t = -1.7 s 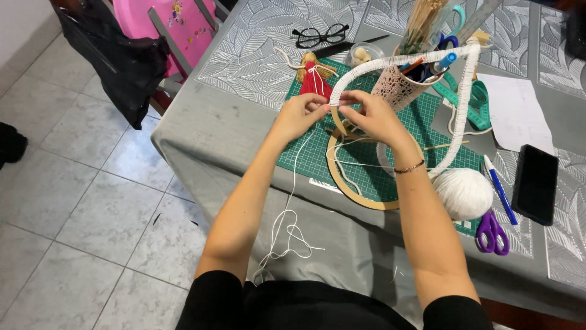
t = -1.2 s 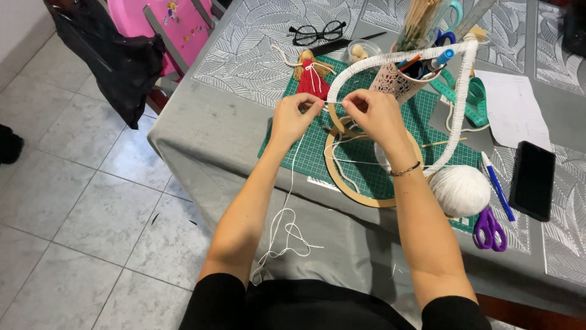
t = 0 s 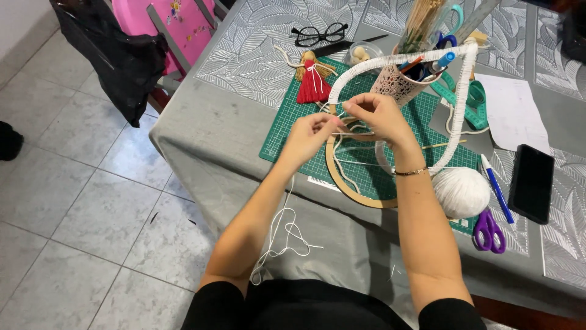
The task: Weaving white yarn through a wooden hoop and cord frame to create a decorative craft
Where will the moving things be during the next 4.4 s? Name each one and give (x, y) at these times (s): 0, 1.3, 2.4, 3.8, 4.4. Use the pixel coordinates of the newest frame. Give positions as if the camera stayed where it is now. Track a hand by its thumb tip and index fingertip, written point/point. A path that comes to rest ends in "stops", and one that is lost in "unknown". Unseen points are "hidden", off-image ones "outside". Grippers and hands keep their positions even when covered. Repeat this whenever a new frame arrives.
white yarn strand: (286, 207) (288, 199) (288, 197) (287, 207) (291, 191)
left hand: (339, 121)/(345, 120) (322, 109)/(325, 111) (329, 107)/(327, 106) (326, 112)/(327, 110) (328, 114)/(333, 107)
right hand: (342, 108)/(345, 107) (354, 197)/(350, 176) (334, 111)/(345, 94) (337, 114)/(333, 107) (334, 111)/(332, 105)

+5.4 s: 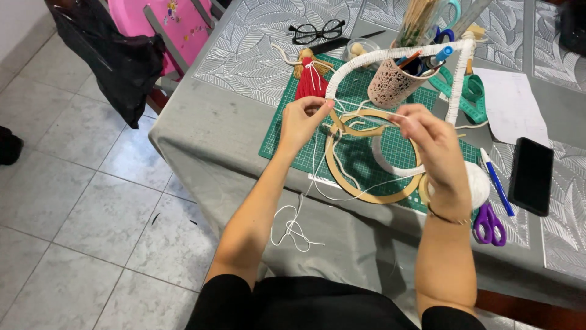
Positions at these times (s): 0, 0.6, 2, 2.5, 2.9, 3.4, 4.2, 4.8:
white yarn strand: (313, 179) (347, 181) (344, 205) stops
left hand: (335, 105)/(329, 103) (329, 106)/(326, 109) (321, 100)/(324, 106) (309, 103)/(304, 99) (288, 106)/(287, 100) (317, 113)/(318, 92) (318, 102)/(317, 108) (319, 105)/(322, 109)
right hand: (406, 122)/(402, 140) (416, 247)/(399, 239) (351, 151)/(354, 143) (326, 124)/(340, 113) (343, 108)/(349, 100) (340, 102)/(339, 89) (322, 113)/(326, 111) (328, 114)/(326, 118)

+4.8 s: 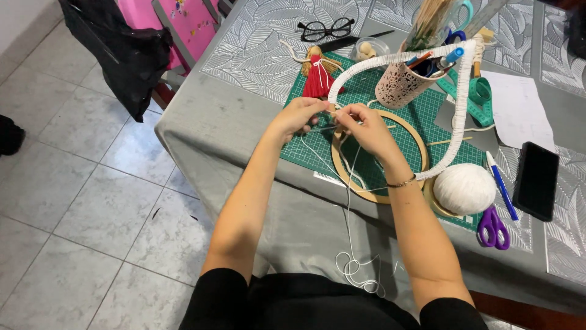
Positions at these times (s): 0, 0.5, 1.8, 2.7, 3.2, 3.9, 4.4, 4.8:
white yarn strand: (348, 204) (348, 202) (347, 202) (348, 201) (347, 200) (348, 201) (288, 146) (279, 166)
left hand: (326, 105)/(329, 109) (329, 99)/(325, 104) (330, 107)/(333, 109) (329, 107)/(327, 100) (326, 107)/(326, 108) (326, 111)/(324, 106) (233, 134)/(238, 151) (220, 171)/(212, 163)
right hand: (335, 114)/(333, 118) (339, 111)/(342, 111) (341, 114)/(341, 113) (335, 110)/(340, 104) (344, 97)/(338, 90) (324, 104)/(332, 112) (326, 108)/(335, 114) (329, 105)/(340, 113)

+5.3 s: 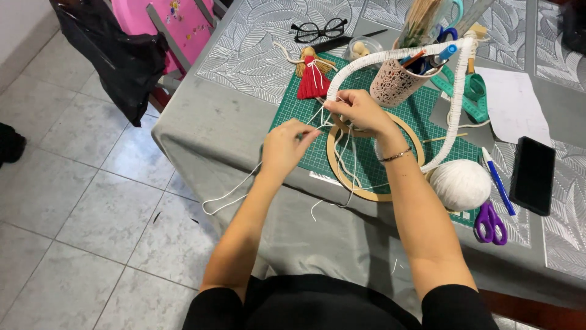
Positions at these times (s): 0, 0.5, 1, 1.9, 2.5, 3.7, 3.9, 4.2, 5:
white yarn strand: (252, 174) (312, 189) (311, 189) (304, 203) stops
left hand: (318, 132)/(314, 132) (281, 250)/(281, 249) (325, 141)/(321, 142) (317, 112)/(317, 109) (324, 115)/(324, 106) (318, 105)/(315, 100) (339, 113)/(338, 110) (353, 112)/(358, 117) (333, 97)/(341, 103)
right hand: (320, 112)/(333, 118) (323, 110)/(334, 115) (323, 109)/(334, 114) (352, 102)/(353, 102) (336, 111)/(331, 96) (342, 108)/(347, 109) (345, 104)/(350, 109) (343, 97)/(346, 106) (366, 113)/(367, 105)

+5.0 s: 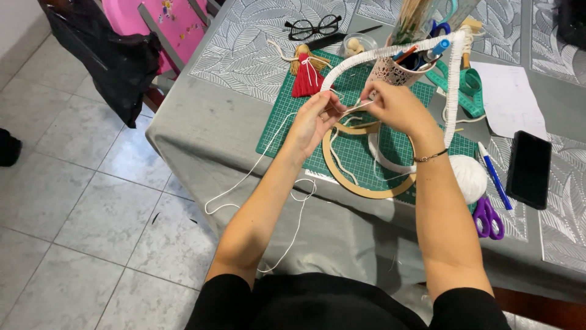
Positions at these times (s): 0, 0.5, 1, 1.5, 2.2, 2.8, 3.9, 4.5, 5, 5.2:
white yarn strand: (303, 201) (302, 201) (302, 202) (303, 203) (301, 202) (302, 202) (302, 202) (301, 201) (292, 174) (312, 161)
left hand: (327, 93)/(336, 99) (329, 121)/(332, 126) (305, 115)/(303, 120) (320, 108)/(316, 103) (316, 112)/(318, 114) (318, 108)/(314, 108) (322, 110)/(320, 111) (321, 110)/(322, 109) (301, 102)/(312, 102) (292, 98)/(292, 104)
right hand: (362, 109)/(362, 101) (333, 103)/(338, 85) (329, 110)/(335, 95) (324, 108)/(332, 94) (328, 101)/(337, 90) (341, 105)/(333, 107) (325, 107)/(325, 101) (325, 99)/(333, 101) (364, 89)/(360, 98) (412, 86)/(407, 92)

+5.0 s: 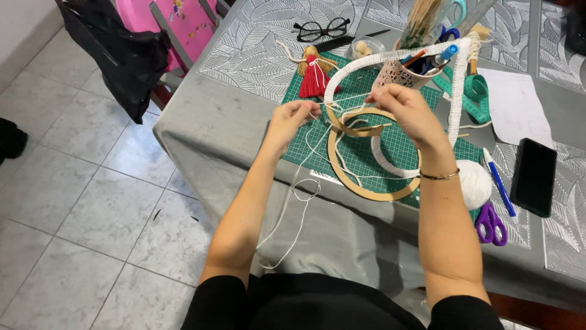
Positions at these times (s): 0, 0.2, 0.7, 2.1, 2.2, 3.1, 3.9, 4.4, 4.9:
white yarn strand: (298, 174) (318, 162) (385, 121) (351, 166) (352, 179) (336, 193) stops
left hand: (309, 104)/(319, 104) (299, 99)/(299, 105) (306, 107)/(308, 109) (300, 106)/(303, 109) (300, 105)/(302, 111) (325, 112)/(325, 108) (321, 111)/(322, 111) (316, 111)/(315, 117) (318, 114)/(324, 117)
right hand: (373, 92)/(368, 100) (421, 90)/(416, 96) (568, 227)/(559, 169) (404, 263)/(404, 262) (377, 295)/(368, 294) (341, 113)/(343, 106) (342, 104)/(338, 103) (337, 104)/(341, 107) (334, 118)/(346, 108)

